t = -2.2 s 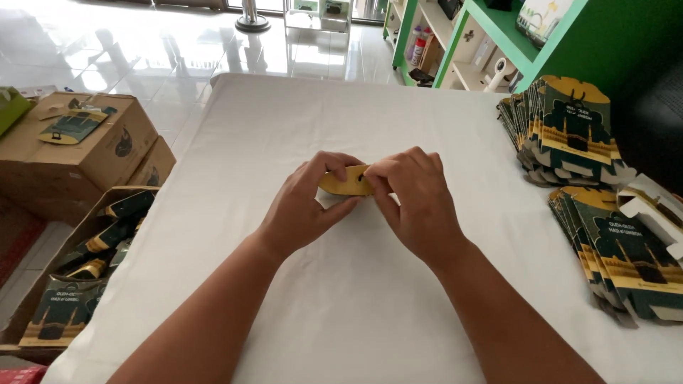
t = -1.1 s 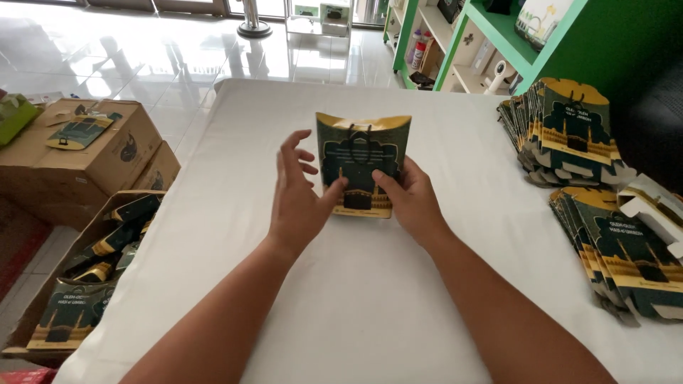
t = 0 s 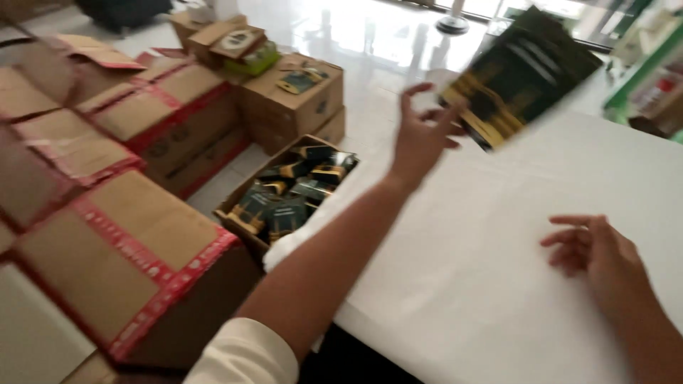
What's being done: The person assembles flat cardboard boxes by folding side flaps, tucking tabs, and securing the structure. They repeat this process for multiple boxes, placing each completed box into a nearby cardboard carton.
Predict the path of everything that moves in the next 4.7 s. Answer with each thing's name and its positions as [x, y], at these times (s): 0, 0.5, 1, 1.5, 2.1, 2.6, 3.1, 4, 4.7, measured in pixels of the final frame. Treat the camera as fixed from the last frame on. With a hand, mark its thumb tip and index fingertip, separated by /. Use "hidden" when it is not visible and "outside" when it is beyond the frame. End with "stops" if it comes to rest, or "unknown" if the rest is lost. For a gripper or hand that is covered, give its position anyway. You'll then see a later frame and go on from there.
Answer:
green and gold gift box: [518, 80] [298, 149] [300, 183] stops
green and gold gift box: outside outside outside outside outside outside [661, 170] [605, 218] [675, 193]
left hand: [462, 104]/[433, 91] [280, 143]/[259, 148] [450, 123]/[434, 102] [523, 220]/[519, 190] [524, 219]/[517, 192] [519, 221]/[518, 190] [524, 152]/[534, 167] [526, 178]/[533, 169] [566, 184]/[575, 173]
right hand: [602, 213]/[554, 222] [587, 216]/[544, 233] [560, 224]/[531, 234] [608, 220]/[590, 223] outside outside [663, 200]/[673, 188] [609, 222]/[589, 201] [606, 218]/[604, 205]

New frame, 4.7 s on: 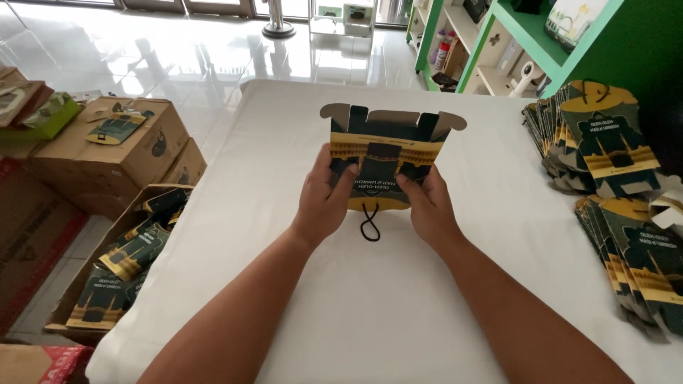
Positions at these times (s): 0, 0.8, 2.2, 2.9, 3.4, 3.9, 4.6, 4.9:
green and gold gift box: [384, 158] [389, 164] [388, 177] [385, 177] [386, 179] [397, 179] [391, 170] [391, 170]
left hand: [355, 162]/[359, 150] [390, 198]/[368, 138] [362, 178]/[361, 157] [356, 175]/[363, 170] [349, 172]/[359, 165] [398, 213]/[397, 169] [382, 197]/[382, 183] [378, 197]/[384, 182]
right hand: [402, 176]/[397, 165] [388, 200]/[404, 151] [401, 183]/[410, 164] [412, 184]/[415, 170] [424, 184]/[412, 159] [388, 218]/[433, 174] [395, 195]/[408, 173] [396, 190]/[389, 181]

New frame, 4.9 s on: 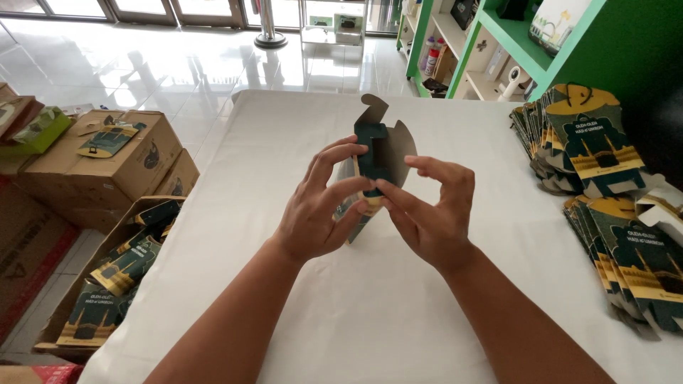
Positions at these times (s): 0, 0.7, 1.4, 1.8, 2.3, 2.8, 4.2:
left hand: [367, 203]/[373, 188] [369, 201]/[376, 196] [365, 198]/[371, 194] [340, 172]/[312, 120] [379, 204]/[370, 162] [387, 214]/[388, 185] [383, 218]/[367, 194]
right hand: [386, 196]/[378, 187] [376, 200]/[374, 194] [376, 206]/[388, 185] [387, 197]/[399, 173] [414, 167]/[407, 143] [381, 211]/[380, 183] [381, 207]/[387, 192]

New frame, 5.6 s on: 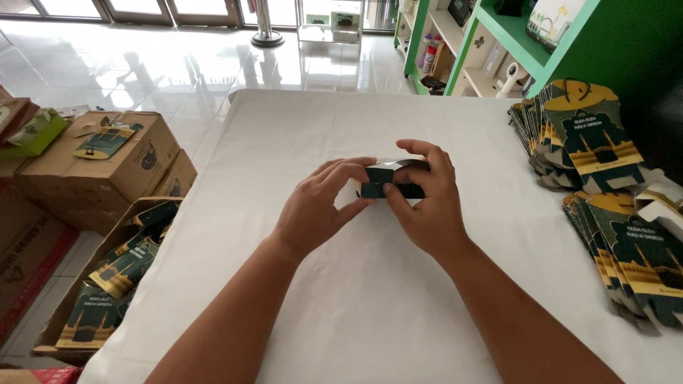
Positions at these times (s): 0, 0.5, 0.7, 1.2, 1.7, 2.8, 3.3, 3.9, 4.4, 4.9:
green and gold gift box: [386, 180] [387, 180] [385, 179] [369, 179] [367, 179] [374, 159] [368, 159] [366, 175] [394, 199] [360, 173]
left hand: [371, 200]/[366, 179] [372, 199]/[367, 181] [369, 195]/[372, 177] [369, 193]/[371, 174] [370, 196]/[370, 187] [349, 175]/[347, 157] [343, 169]/[326, 139] [376, 217]/[367, 165] [387, 251]/[397, 203] [367, 217]/[358, 164]
right hand: [389, 187]/[394, 192] [387, 188]/[392, 196] [383, 186]/[387, 176] [382, 188]/[380, 173] [378, 189]/[375, 173] [399, 178]/[401, 154] [389, 189]/[416, 139] [386, 189]/[387, 158] [422, 173]/[409, 165] [377, 197]/[383, 148]

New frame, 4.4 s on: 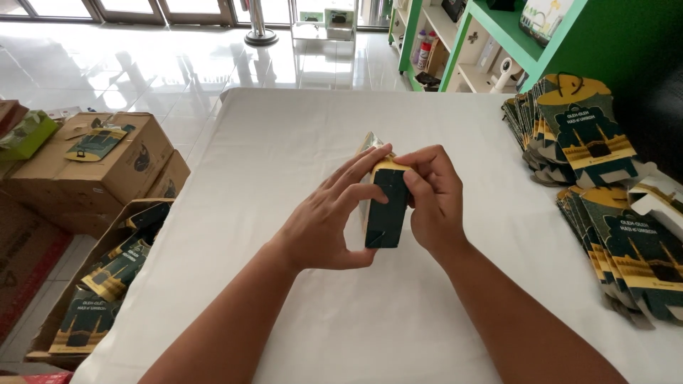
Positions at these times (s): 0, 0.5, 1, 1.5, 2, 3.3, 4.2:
green and gold gift box: [385, 197] [351, 172] [368, 184] [370, 181] [372, 182] [365, 163] [367, 175]
left hand: [380, 250]/[388, 202] [358, 216]/[348, 163] [368, 228]/[361, 186] [370, 226]/[359, 185] [370, 227]/[361, 186] [359, 187]/[342, 147] [358, 199]/[346, 158]
right hand: [413, 171]/[400, 163] [368, 196]/[374, 146] [368, 192]/[375, 149] [373, 185]/[386, 157] [371, 188]/[385, 161] [383, 187]/[408, 129] [385, 193]/[390, 148]

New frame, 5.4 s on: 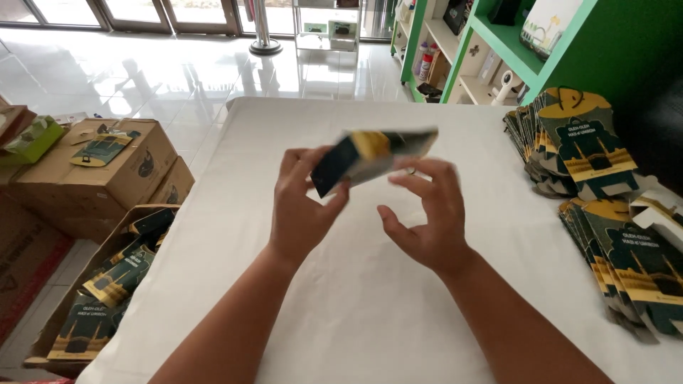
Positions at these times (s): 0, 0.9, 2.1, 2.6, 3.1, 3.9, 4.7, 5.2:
green and gold gift box: [368, 157] [360, 191] [377, 195] [377, 193] [370, 193] stops
left hand: [349, 185]/[333, 150] [379, 229]/[341, 153] [373, 234]/[356, 159] [379, 234]/[360, 155] [385, 227]/[336, 138] [354, 192]/[359, 168] [351, 192]/[342, 177] [351, 188]/[342, 168]
right hand: [379, 205]/[389, 176] [393, 198]/[378, 158] [500, 142]/[496, 141] [432, 170]/[413, 149] [393, 187]/[392, 167] [385, 192]/[377, 169] [402, 185]/[401, 160] [399, 187]/[400, 162]

